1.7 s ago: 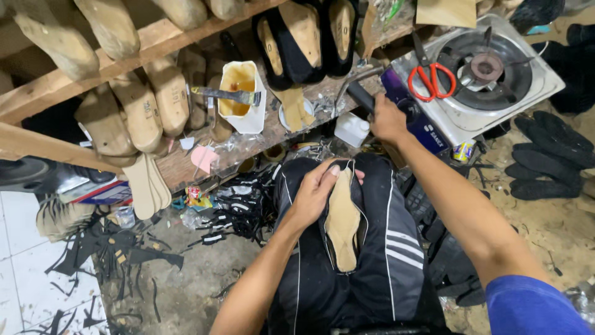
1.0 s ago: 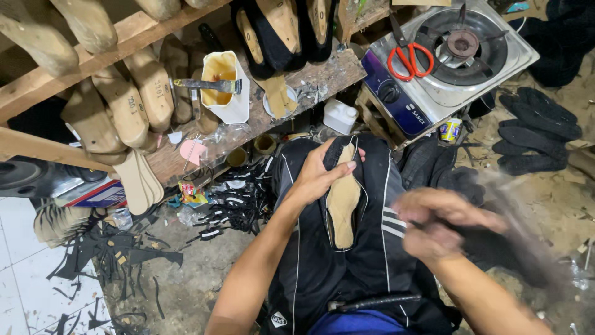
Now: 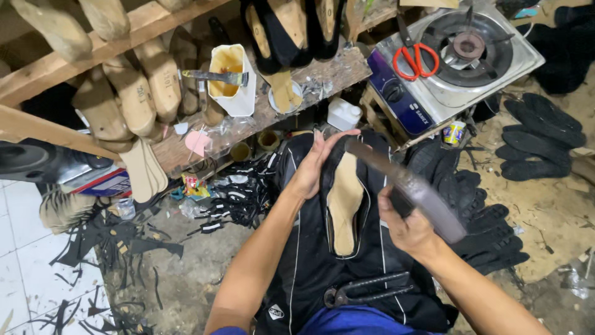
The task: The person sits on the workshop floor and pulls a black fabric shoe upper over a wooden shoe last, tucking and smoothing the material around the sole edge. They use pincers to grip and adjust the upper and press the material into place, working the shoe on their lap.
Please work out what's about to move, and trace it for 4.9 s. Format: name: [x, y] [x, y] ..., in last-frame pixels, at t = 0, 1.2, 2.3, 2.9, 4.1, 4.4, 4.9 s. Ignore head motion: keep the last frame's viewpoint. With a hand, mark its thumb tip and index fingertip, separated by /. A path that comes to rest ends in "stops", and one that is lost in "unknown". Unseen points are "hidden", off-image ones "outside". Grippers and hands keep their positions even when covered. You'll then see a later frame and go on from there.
wooden shoe last with black fabric upper: [345, 200] [335, 202] [335, 147] [327, 150] [326, 161] [340, 171] [316, 157]
cobbler's hammer with curved head and black handle: [409, 194] [346, 77] [346, 89] stops
metal pincers with black handles: [364, 289] hidden [349, 277] [376, 117] [376, 187] [410, 197] [342, 164]
left hand: [317, 132]/[357, 132] [327, 148]/[343, 147] [339, 138]/[324, 107] [335, 153]/[317, 112] [333, 165]/[327, 126] [350, 181]/[353, 146] [327, 159]/[317, 120]
right hand: [374, 191]/[377, 176] [352, 99]/[360, 86] [359, 285]/[366, 272] [336, 143]/[354, 111] [370, 216]/[360, 215] [382, 210]/[361, 202] [334, 177]/[349, 168]

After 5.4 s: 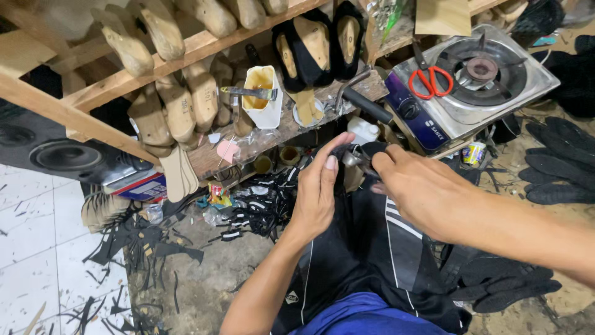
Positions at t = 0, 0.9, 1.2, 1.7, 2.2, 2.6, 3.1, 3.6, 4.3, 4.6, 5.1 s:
wooden shoe last with black fabric upper: [348, 166] [339, 177] [342, 178] [343, 180] [337, 182] [334, 185] [329, 184] [319, 175] [354, 202] [353, 205] [355, 210]
cobbler's hammer with curved head and black handle: [363, 101] [363, 101] [363, 101] [363, 101] [363, 101] [363, 101] [363, 101] [363, 101] [362, 101] [435, 127] [437, 204]
metal pincers with black handles: [364, 162] [349, 183] [349, 189] [348, 194] [343, 202] [339, 205] [325, 216] [355, 298] stops
left hand: [332, 158]/[344, 136] [327, 176]/[329, 133] [327, 175]/[328, 131] [333, 174]/[333, 132] [328, 181]/[327, 143] [323, 186]/[323, 154] [320, 193]/[318, 174] [303, 177]/[301, 153] [346, 144]/[367, 155] [344, 141]/[368, 158] [340, 141]/[371, 162]
right hand: [392, 194]/[387, 172] [373, 200]/[371, 191] [358, 206]/[362, 189] [356, 212]/[366, 198] [345, 220]/[356, 208] [335, 222]/[344, 214] [320, 230]/[330, 226] [353, 241]/[345, 237] [368, 121]/[374, 98] [425, 166]/[429, 157] [408, 222]/[404, 219]

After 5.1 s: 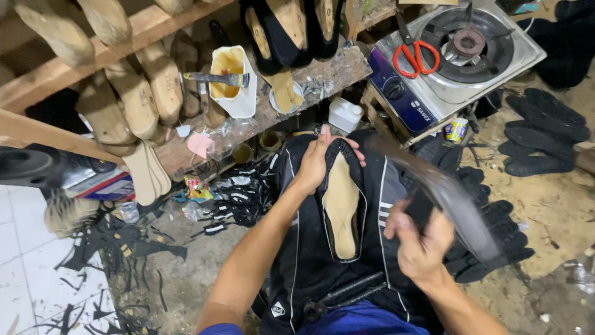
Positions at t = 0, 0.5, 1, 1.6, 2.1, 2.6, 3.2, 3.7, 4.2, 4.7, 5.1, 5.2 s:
wooden shoe last with black fabric upper: [341, 200] [344, 204] [345, 205] [344, 208] [346, 209] [346, 208] [331, 210] [381, 170] [343, 168] [365, 196] [347, 200] [348, 200]
cobbler's hammer with curved head and black handle: [430, 200] [371, 164] [423, 208] [459, 191] [422, 176] [477, 242] [415, 309] outside stops
left hand: [322, 127]/[355, 148] [324, 130]/[354, 143] [326, 132]/[356, 150] [323, 135]/[351, 152] [329, 137]/[351, 153] [328, 134]/[360, 156] [328, 191]/[325, 175] [317, 182]/[327, 149] [333, 201]/[322, 173] [338, 218]/[322, 195] [353, 200]/[344, 148] [353, 197]/[348, 150]
right hand: [398, 215]/[393, 212] [369, 175]/[379, 164] [396, 208]/[396, 203] [450, 196]/[426, 204] [410, 188]/[400, 200] [434, 202]/[436, 185] [433, 284]/[435, 277] [395, 237]/[378, 206] [351, 272]/[374, 232] [366, 203]/[371, 136] [350, 189]/[351, 153] [350, 187]/[352, 154]

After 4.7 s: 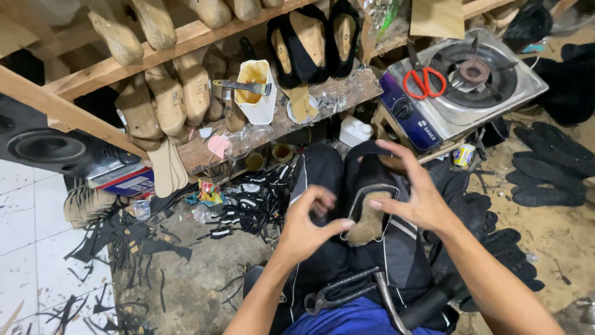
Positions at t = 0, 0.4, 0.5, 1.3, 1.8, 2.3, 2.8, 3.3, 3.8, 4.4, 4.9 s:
wooden shoe last with black fabric upper: [370, 200] [353, 205] [354, 206] [341, 176] [341, 142] [361, 148] [336, 136] [338, 142] [333, 146] [325, 174] [337, 212]
metal pincers with black handles: [340, 290] [340, 290] [340, 290] [340, 290] [351, 235] [386, 186] [354, 163] [360, 176] [368, 173] [345, 308] [354, 310]
left hand: [343, 223]/[329, 202] [358, 205]/[353, 156] [359, 204]/[356, 159] [350, 179]/[336, 129] [352, 150]/[348, 104] [366, 168]/[368, 124] [343, 157]/[346, 112] [345, 159]/[344, 119] [347, 168]/[340, 128] [343, 199]/[302, 141] [347, 231]/[318, 185]
right hand: [370, 206]/[378, 145] [357, 195]/[359, 162] [356, 193]/[360, 163] [356, 252]/[360, 245] [349, 245]/[344, 234] [380, 214]/[368, 197] [350, 181]/[355, 169] [355, 200]/[347, 186] [359, 194]/[365, 190] [361, 329]/[344, 301] [361, 241]/[364, 220]

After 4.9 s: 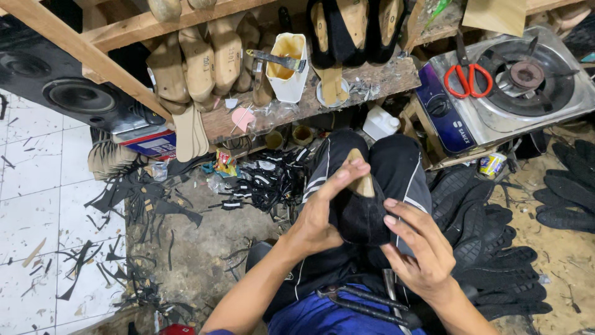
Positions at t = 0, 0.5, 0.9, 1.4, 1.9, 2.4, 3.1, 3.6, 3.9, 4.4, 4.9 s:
wooden shoe last with black fabric upper: [361, 203] [359, 189] [361, 180] [361, 163] [371, 160] [380, 161] [375, 162] [371, 163] [371, 163] [373, 158] [377, 156]
metal pincers with black handles: [363, 302] [363, 302] [363, 302] [363, 302] [342, 300] [399, 224] [407, 185] [368, 197] [365, 195] [381, 184] [385, 177]
left hand: [367, 223]/[348, 173] [359, 224]/[331, 166] [320, 153]/[341, 143] [317, 151]/[329, 139] [358, 168]/[366, 147] [372, 169]/[377, 149] [345, 181]/[351, 154] [341, 189]/[350, 166] [342, 196]/[349, 159] [358, 174]/[361, 150] [368, 168]/[378, 137]
right hand: [380, 235]/[389, 215] [370, 223]/[385, 171] [389, 212]/[385, 170] [386, 187]/[378, 145] [344, 320]/[350, 308] [387, 222]/[380, 217] [390, 188]/[391, 191] [359, 215]/[369, 211] [357, 206]/[368, 203] [391, 214]/[392, 198] [401, 197]/[403, 189]

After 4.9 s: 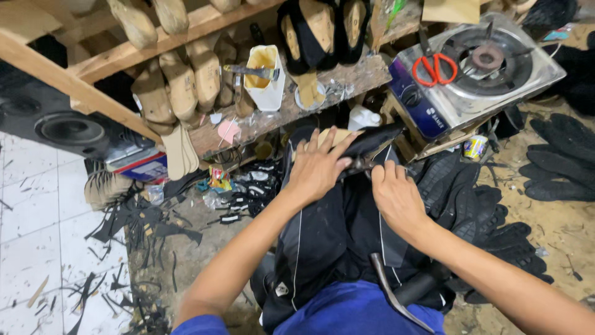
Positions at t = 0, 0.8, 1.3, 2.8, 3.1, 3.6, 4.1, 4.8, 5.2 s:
wooden shoe last with black fabric upper: [355, 149] [354, 145] [349, 145] [349, 150] [345, 152] [343, 151] [343, 145] [338, 143] [339, 140]
cobbler's hammer with curved head and black handle: [414, 287] [414, 287] [414, 287] [489, 181] [406, 160] [394, 156] [380, 161] [347, 162] [351, 160]
metal pincers with black handles: [365, 167] [371, 164] [370, 164] [338, 268] stops
left hand: [348, 161]/[354, 131] [355, 153]/[359, 126] [358, 149]/[363, 127] [347, 162]/[354, 134] [347, 161]/[350, 134] [347, 162]/[351, 134] [323, 158]/[314, 133] [309, 155]/[303, 134] [310, 154]/[303, 133]
right hand: [384, 185]/[384, 177] [387, 184]/[385, 170] [384, 179]/[383, 170] [444, 182]/[448, 176] [388, 169]/[395, 157] [386, 162]/[387, 164] [369, 169]/[372, 158] [340, 171]/[346, 166] [335, 169]/[340, 163]

